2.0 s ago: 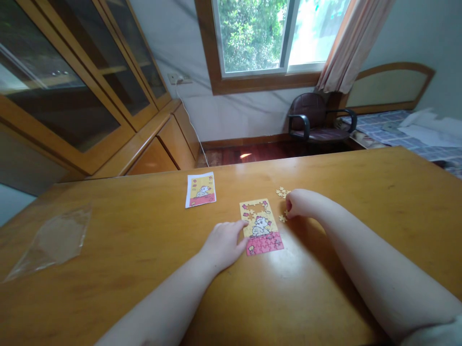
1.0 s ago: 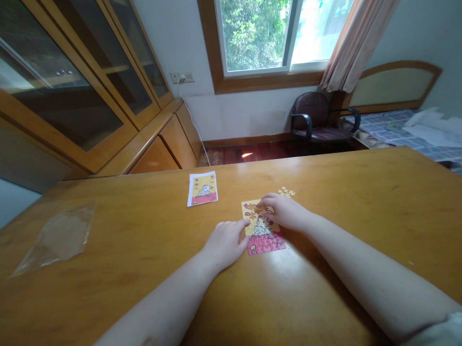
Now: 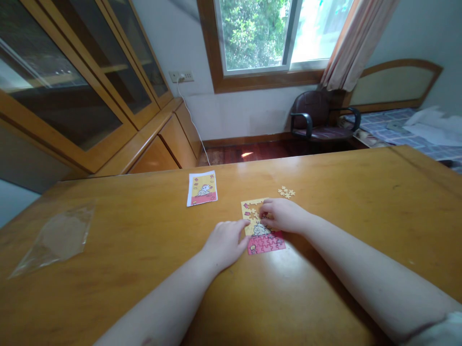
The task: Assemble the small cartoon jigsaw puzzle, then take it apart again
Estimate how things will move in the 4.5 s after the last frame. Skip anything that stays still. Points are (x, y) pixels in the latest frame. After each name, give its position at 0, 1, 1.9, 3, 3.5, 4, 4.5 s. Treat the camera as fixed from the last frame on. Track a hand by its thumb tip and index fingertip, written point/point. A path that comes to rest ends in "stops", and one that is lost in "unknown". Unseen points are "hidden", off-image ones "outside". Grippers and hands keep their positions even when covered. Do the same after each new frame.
small yellow jigsaw piece: (260, 216) (258, 215) (256, 211) (252, 211) stops
right hand: (263, 221)/(261, 219) (259, 220)/(258, 215) (257, 214)/(258, 212) (254, 216)/(251, 213) (253, 216)/(252, 215) (253, 216)/(251, 213) (252, 218)/(249, 209)

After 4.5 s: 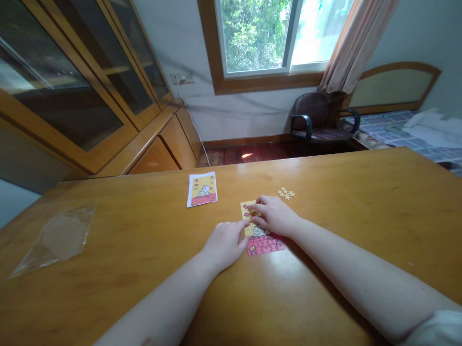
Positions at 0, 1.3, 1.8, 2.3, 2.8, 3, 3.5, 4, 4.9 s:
small yellow jigsaw piece: hidden (282, 218) (282, 216) (265, 219) (262, 220) (260, 222) (256, 217) (254, 217) (252, 218)
right hand: (252, 219)/(249, 210) (288, 226)/(284, 226) (291, 226)/(285, 224) (270, 224)/(265, 224) (263, 224)/(262, 223) (263, 227)/(261, 226) (259, 221)/(258, 222) (257, 221)/(255, 221) (254, 223)/(252, 221)

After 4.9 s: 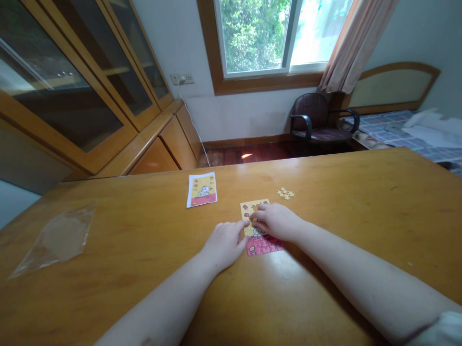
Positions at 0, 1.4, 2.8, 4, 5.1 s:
small yellow jigsaw piece: (280, 194) (280, 194) (256, 212) (262, 205) (263, 206)
right hand: (254, 224)/(252, 222) (285, 197)/(285, 196) (260, 215)/(258, 214) (264, 208)/(263, 205) (266, 207)/(264, 207)

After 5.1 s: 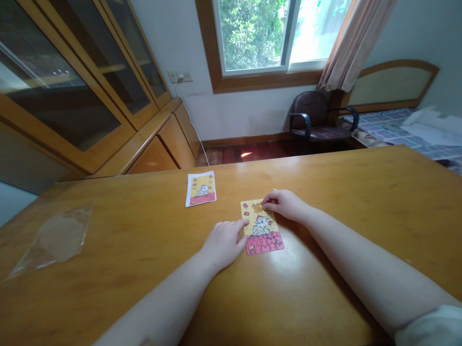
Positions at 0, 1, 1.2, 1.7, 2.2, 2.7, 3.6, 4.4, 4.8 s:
small yellow jigsaw piece: (291, 194) (291, 194) (291, 194) (291, 194) (291, 194) (291, 194) (291, 194) (271, 199) (269, 202)
right hand: (265, 206)/(263, 206) (267, 206)/(264, 207) (265, 209)/(263, 208) (266, 207)/(264, 208) (269, 208)/(262, 211) (297, 189)/(291, 188) (296, 203)/(295, 202) (274, 203)/(271, 203) (273, 207)/(269, 205)

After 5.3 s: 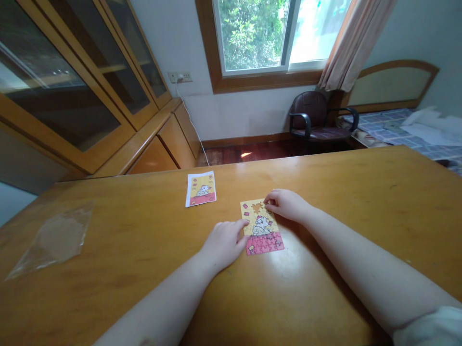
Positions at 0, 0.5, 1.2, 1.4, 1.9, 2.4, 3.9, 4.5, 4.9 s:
left hand: (247, 236)/(248, 225) (246, 236)/(248, 225) (247, 235)/(248, 225) (246, 236)/(248, 225) (247, 236)/(248, 224) (246, 235)/(248, 224) (257, 205)/(254, 206) stops
right hand: (267, 206)/(266, 206) (264, 205)/(263, 205) (266, 205)/(264, 206) (266, 206)/(263, 206) (265, 209)/(257, 209) (267, 202)/(261, 203) (264, 216)/(261, 204) (267, 206)/(261, 205) (266, 206)/(262, 204)

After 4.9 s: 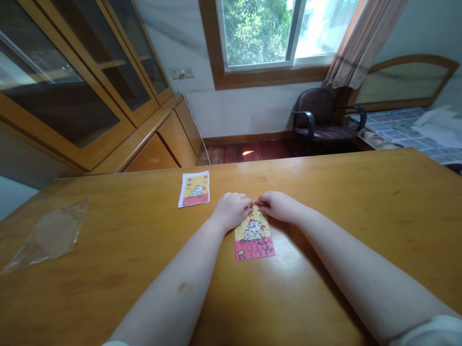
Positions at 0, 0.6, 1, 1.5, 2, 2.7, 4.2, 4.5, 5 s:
left hand: (252, 209)/(251, 209) (252, 208)/(251, 207) (256, 214)/(255, 201) (257, 214)/(255, 203) (257, 214)/(255, 203) stops
right hand: (261, 209)/(257, 207) (261, 208)/(256, 207) (265, 201)/(261, 204) (263, 204)/(260, 207) (261, 204)/(265, 209) (264, 206)/(264, 206) (264, 207)/(260, 206) (264, 205)/(261, 206) (266, 203)/(267, 209)

